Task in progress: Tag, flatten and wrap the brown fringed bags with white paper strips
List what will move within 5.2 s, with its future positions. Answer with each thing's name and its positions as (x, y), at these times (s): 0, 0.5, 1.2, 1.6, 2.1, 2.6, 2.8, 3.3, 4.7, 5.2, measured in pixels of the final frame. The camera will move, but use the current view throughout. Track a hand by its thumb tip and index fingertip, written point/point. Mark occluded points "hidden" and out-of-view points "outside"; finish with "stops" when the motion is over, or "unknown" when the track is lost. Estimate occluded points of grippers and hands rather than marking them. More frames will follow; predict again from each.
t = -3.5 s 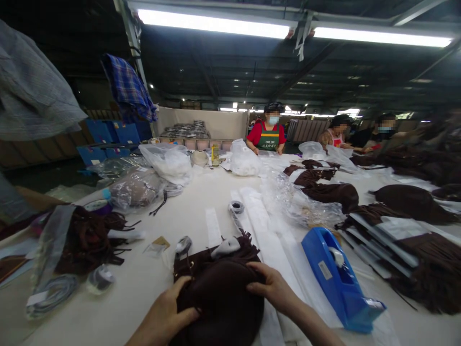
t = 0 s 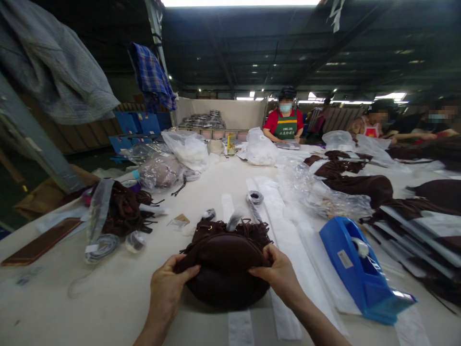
brown fringed bag: (225, 264) (228, 262) (227, 257) (227, 258) (231, 260) (226, 254) (227, 255) (229, 253) (228, 257) (226, 257)
left hand: (200, 263)/(190, 255) (205, 272)/(194, 257) (197, 257)/(187, 245) (196, 269)/(193, 267) (222, 265)/(233, 239) (222, 292)/(240, 275) (225, 295)/(242, 278) (226, 288)/(231, 270) (202, 228)/(192, 225) (216, 265)/(215, 250)
right hand: (252, 267)/(268, 262) (257, 261)/(273, 259) (256, 259)/(275, 254) (257, 269)/(264, 272) (257, 270)/(263, 272) (266, 270)/(270, 265) (265, 282)/(252, 270) (241, 287)/(234, 265) stops

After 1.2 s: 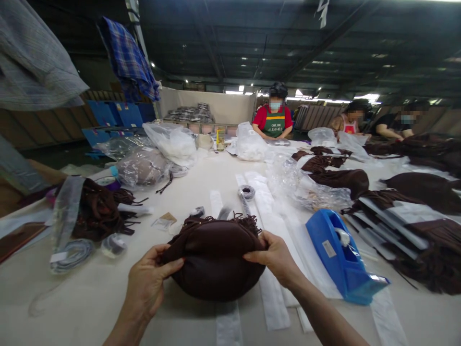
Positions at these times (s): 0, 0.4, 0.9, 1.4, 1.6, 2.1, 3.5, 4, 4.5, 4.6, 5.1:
left hand: (183, 260)/(172, 248) (183, 271)/(179, 269) (210, 265)/(222, 238) (211, 293)/(230, 274) (214, 295)/(232, 276) (215, 289)/(220, 269) (189, 228)/(178, 224) (205, 265)/(204, 249) (217, 260)/(220, 245) stops
right hand: (246, 257)/(264, 250) (247, 266)/(254, 268) (247, 266)/(253, 268) (256, 266)/(259, 261) (255, 280)/(241, 269) (231, 286)/(223, 264) (234, 282)/(225, 263) (232, 284)/(223, 264) (222, 269)/(222, 253) (222, 256)/(223, 241) (260, 233)/(257, 225)

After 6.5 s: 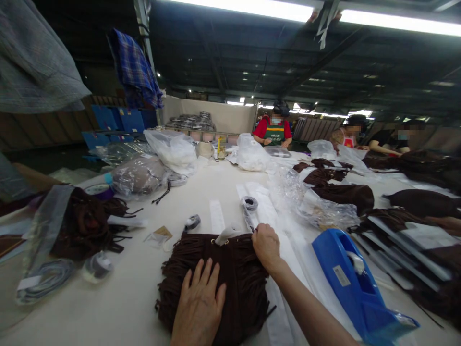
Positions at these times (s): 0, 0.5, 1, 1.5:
brown fringed bag: (215, 284) (216, 277) (218, 273) (219, 266)
left hand: (219, 284)/(219, 263) (220, 314)/(227, 289) (203, 314)/(222, 292) (212, 304)/(231, 281)
right hand: (258, 231)/(256, 230) (236, 340)/(226, 314) (255, 337)/(235, 315) outside/(209, 335)

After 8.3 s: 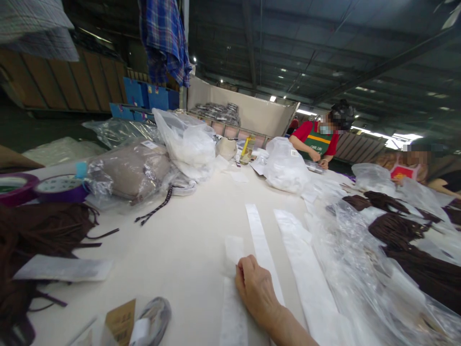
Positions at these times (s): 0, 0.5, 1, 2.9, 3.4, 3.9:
white paper strip: (233, 288) (238, 336) outside hidden hidden hidden
right hand: (243, 268)/(238, 272) (266, 331)/outside outside/(279, 315) unknown

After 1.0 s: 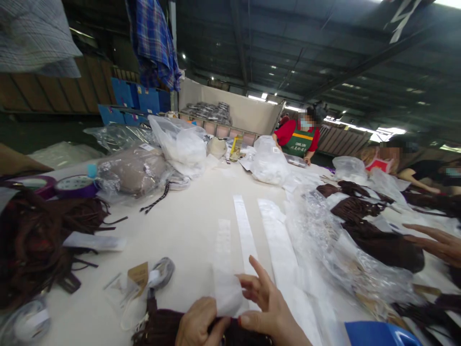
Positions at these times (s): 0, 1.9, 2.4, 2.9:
white paper strip: (228, 290) outside outside outside
left hand: (227, 316)/(228, 319) outside outside unknown
right hand: (241, 313)/(248, 257) outside unknown

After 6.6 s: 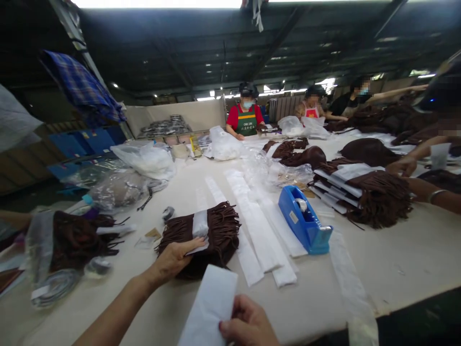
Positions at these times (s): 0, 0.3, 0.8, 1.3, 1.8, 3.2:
folded white padding sheet: hidden (205, 275) (209, 261) (215, 261) (214, 266) hidden
left hand: (186, 256)/(206, 243) (187, 255)/(207, 242) (186, 261)/(206, 248) (199, 270)/(205, 252) (199, 269)/(207, 252) (194, 272)/(206, 254)

